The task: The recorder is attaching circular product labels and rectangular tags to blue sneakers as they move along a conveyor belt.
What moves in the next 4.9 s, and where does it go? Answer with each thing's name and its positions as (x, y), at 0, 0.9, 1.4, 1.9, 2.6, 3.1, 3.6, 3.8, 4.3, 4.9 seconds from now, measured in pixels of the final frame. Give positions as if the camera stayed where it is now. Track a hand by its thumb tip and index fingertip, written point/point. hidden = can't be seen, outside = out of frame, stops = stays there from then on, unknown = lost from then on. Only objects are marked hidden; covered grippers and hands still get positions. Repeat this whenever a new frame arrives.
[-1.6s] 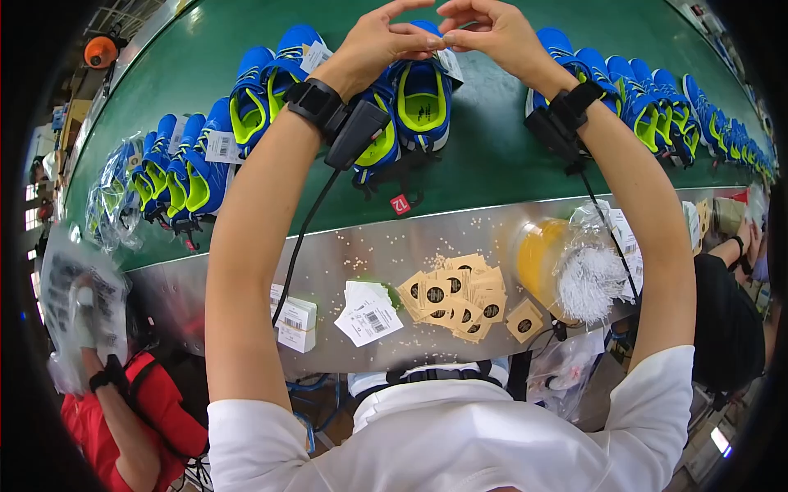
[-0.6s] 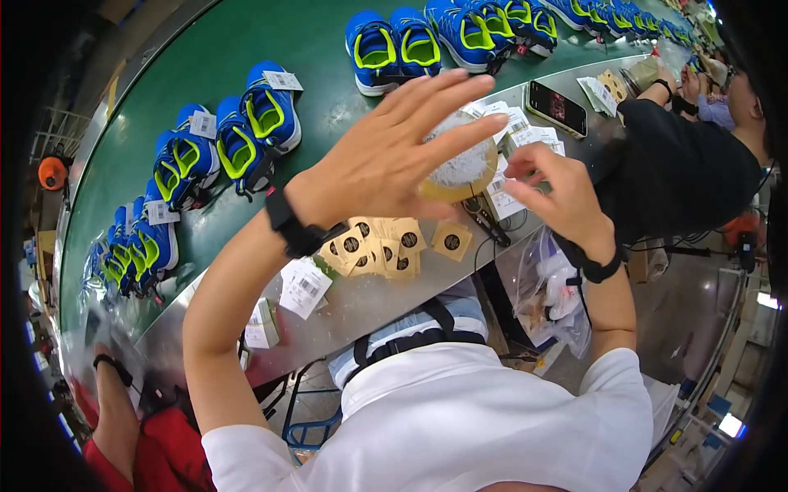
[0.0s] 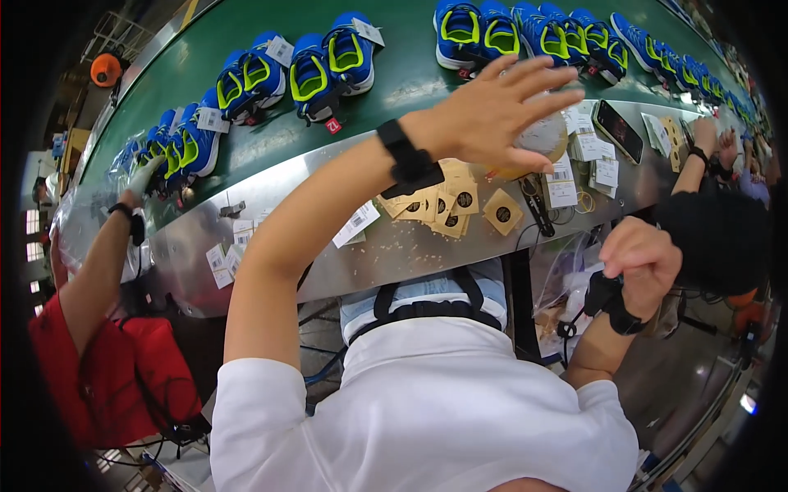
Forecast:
white barcode tag with green back: (355, 223) (349, 195) (402, 234) (417, 203) (434, 197) (455, 178) (442, 145) (584, 136) (636, 136) (590, 57)
brown label with black circle: hidden (423, 185) (429, 225) hidden hidden hidden (481, 151) (603, 147) (651, 134) (600, 48)
pair of blue sneakers: (475, 34) (475, 34) (475, 34) (475, 34) (475, 34) (475, 34) (475, 34) (475, 34) (427, 45) (344, 42)
pair of blue sneakers: (548, 34) (548, 34) (548, 34) (548, 34) (548, 34) (548, 34) (548, 34) (548, 34) (548, 34) (495, 39)
left hand: (550, 159)/(575, 93) (350, 187)/(342, 193) (397, 216)/(400, 214) (413, 194)/(411, 179) (431, 192)/(428, 178) (445, 187)/(442, 171) (478, 193)/(474, 178) (492, 122)/(492, 92) (453, 79)/(447, 53) (529, 72)/(515, 69)
right hand: (622, 275)/(616, 260) (425, 190)/(427, 172) (446, 241)/(430, 237) (452, 201)/(441, 187) (460, 194)/(462, 168) (469, 182)/(470, 159) (511, 151)/(509, 140) (625, 125)/(622, 117) (672, 121)/(669, 105) (595, 27)/(586, 18)

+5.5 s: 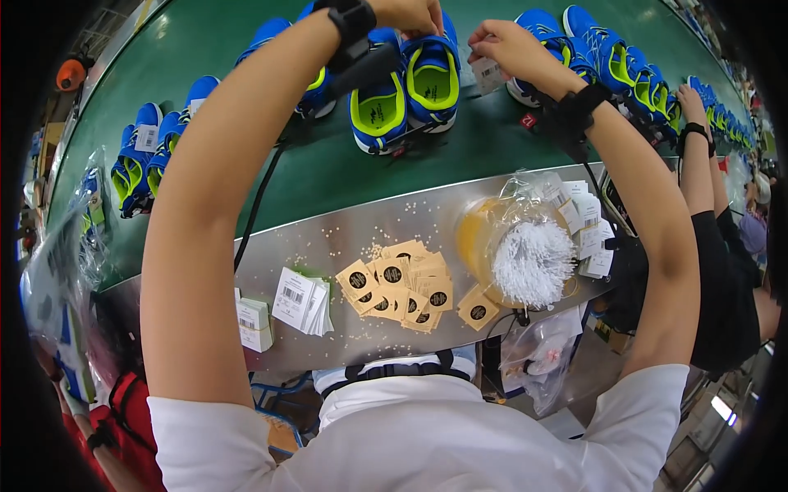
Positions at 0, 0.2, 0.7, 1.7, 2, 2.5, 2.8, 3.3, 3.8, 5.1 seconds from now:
white barcode tag with green back: (488, 74) (472, 70) (453, 62) (404, 44) (398, 48) (387, 55) (383, 57) (376, 70) (366, 86) (366, 86)
pair of blue sneakers: (404, 92) (400, 94) (384, 97) (349, 103) stops
left hand: (432, 35)/(432, 37) (426, 38)/(426, 37) (416, 15)/(412, 12) (404, 19)/(399, 1) (400, 23)/(395, 5) (388, 30)/(384, 12) (382, 34)/(380, 12) (367, 144)/(366, 131) (432, 407)/(422, 429) (465, 388)/(463, 378)
right hand: (473, 45)/(470, 42) (459, 41)/(459, 42) (438, 8)/(443, 3) (419, 10)/(420, 0) (409, 15)/(412, 5) (395, 19)/(399, 6) (383, 26)/(388, 14) (632, 163)/(594, 99) (489, 417)/(499, 358) (503, 390)/(531, 363)

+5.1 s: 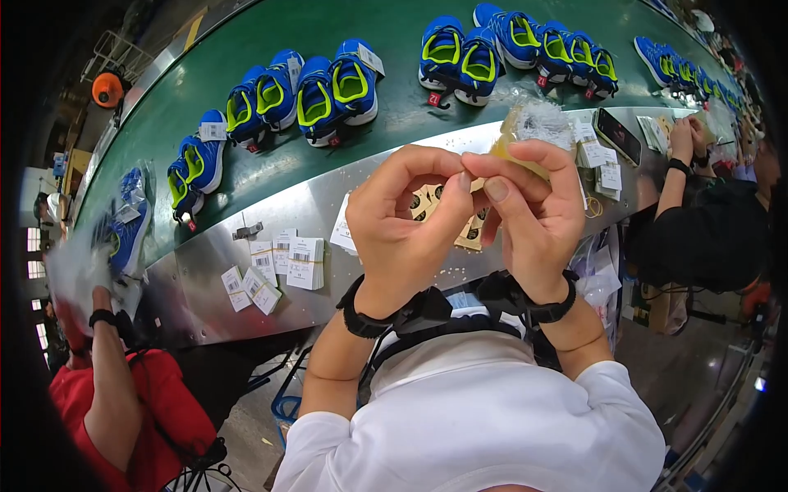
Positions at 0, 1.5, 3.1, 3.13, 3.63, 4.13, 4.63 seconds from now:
white barcode tag with green back: (345, 225) hidden (409, 210) (409, 209) (499, 214) hidden hidden
brown label with black circle: hidden hidden (490, 189) (492, 188) (512, 201) hidden hidden
left hand: (464, 180)/(457, 165) (419, 132)/(411, 111) (406, 193)/(402, 196) (407, 193)/(403, 195) (492, 203)/(488, 197) (531, 183)/(540, 175) (584, 165)/(593, 159)
right hand: (500, 183)/(511, 148) (559, 177)/(535, 130) (499, 189)/(498, 185) (502, 191)/(501, 186) (513, 201)/(508, 196) (597, 131)/(597, 121) (600, 126)/(599, 116)

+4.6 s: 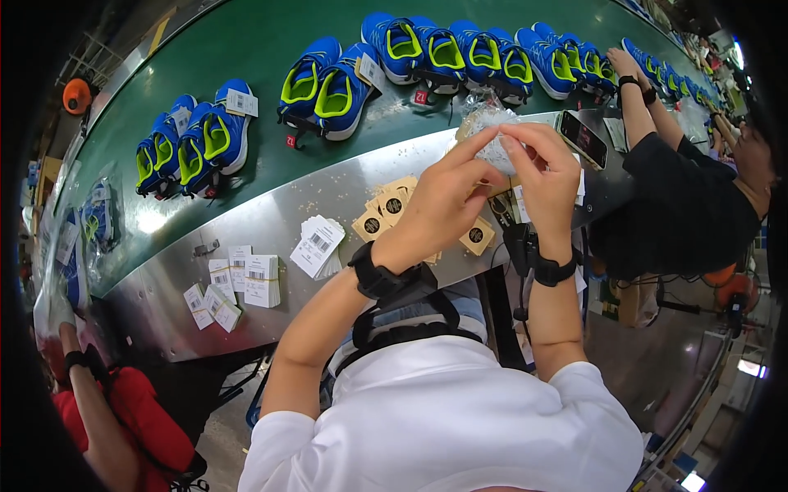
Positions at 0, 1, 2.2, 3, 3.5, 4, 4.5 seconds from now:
white barcode tag with green back: hidden (497, 238) (480, 202) (459, 160) (572, 159) (507, 7) hidden
brown label with black circle: hidden (506, 214) (485, 179) (491, 173) (582, 141) hidden hidden
pair of blue sneakers: (412, 49) (412, 49) (412, 49) (412, 49) (410, 44) (408, 49) (408, 72)
left hand: (485, 192)/(498, 185) (490, 227)/(490, 209) (473, 189)/(466, 171) (494, 220)/(510, 202) (452, 85)/(436, 70) (440, 96)/(429, 82) (412, 40)/(422, 43)
right hand: (510, 140)/(508, 127) (538, 193)/(544, 155) (505, 196)/(498, 163) (512, 187)/(509, 180) (601, 126)/(596, 120) outside (450, 29)/(445, 27)

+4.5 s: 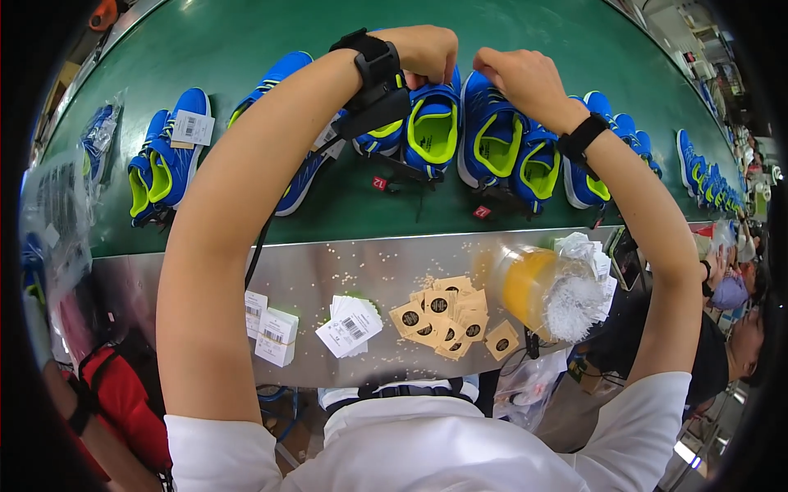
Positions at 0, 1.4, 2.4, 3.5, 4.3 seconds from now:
white barcode tag with green back: hidden (436, 79) (398, 82) hidden (369, 90)
white barcode tag with green back: (350, 328) (350, 328) (350, 328) (355, 316) (448, 361)
brown label with black circle: hidden hidden (398, 319) (411, 330) (473, 369)
pair of blue sneakers: (412, 123) (331, 125) stops
left hand: (430, 77)/(443, 81) (423, 59)/(426, 49) (379, 82)/(372, 64) (351, 297)/(342, 296) (445, 332)/(446, 322)
right hand: (487, 72)/(481, 68) (446, 47)/(436, 43) (558, 30)/(541, 16) (422, 310)/(436, 305) (476, 347)/(471, 331)

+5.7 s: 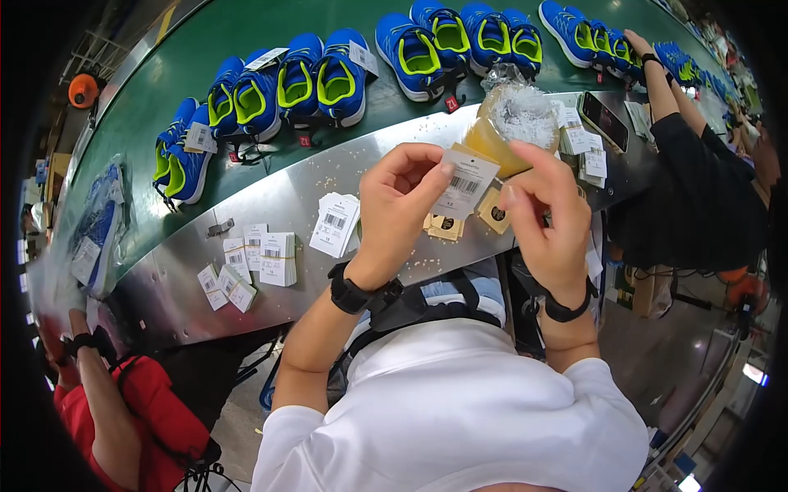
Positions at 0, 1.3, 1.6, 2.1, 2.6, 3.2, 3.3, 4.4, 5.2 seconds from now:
white barcode tag with green back: (463, 184) (505, 58) outside (464, 7) (439, 15) (411, 11) (409, 13) (387, 21) hidden
pair of blue sneakers: (422, 47) (422, 47) (422, 59) (418, 70) (420, 66) (389, 74) stops
left hand: (448, 166)/(449, 157) (480, 80)/(468, 68) (435, 1)/(432, 1) (433, 24)/(437, 26) (432, 16)/(425, 11) outside outside (385, 11)/(383, 6) (372, 21)/(366, 3)
right hand: (516, 189)/(514, 147) (502, 39)/(492, 36) outside (454, 20)/(450, 19) outside (441, 12)/(437, 13) (438, 12)/(434, 12) (392, 4)/(388, 9) (390, 13)/(383, 8)

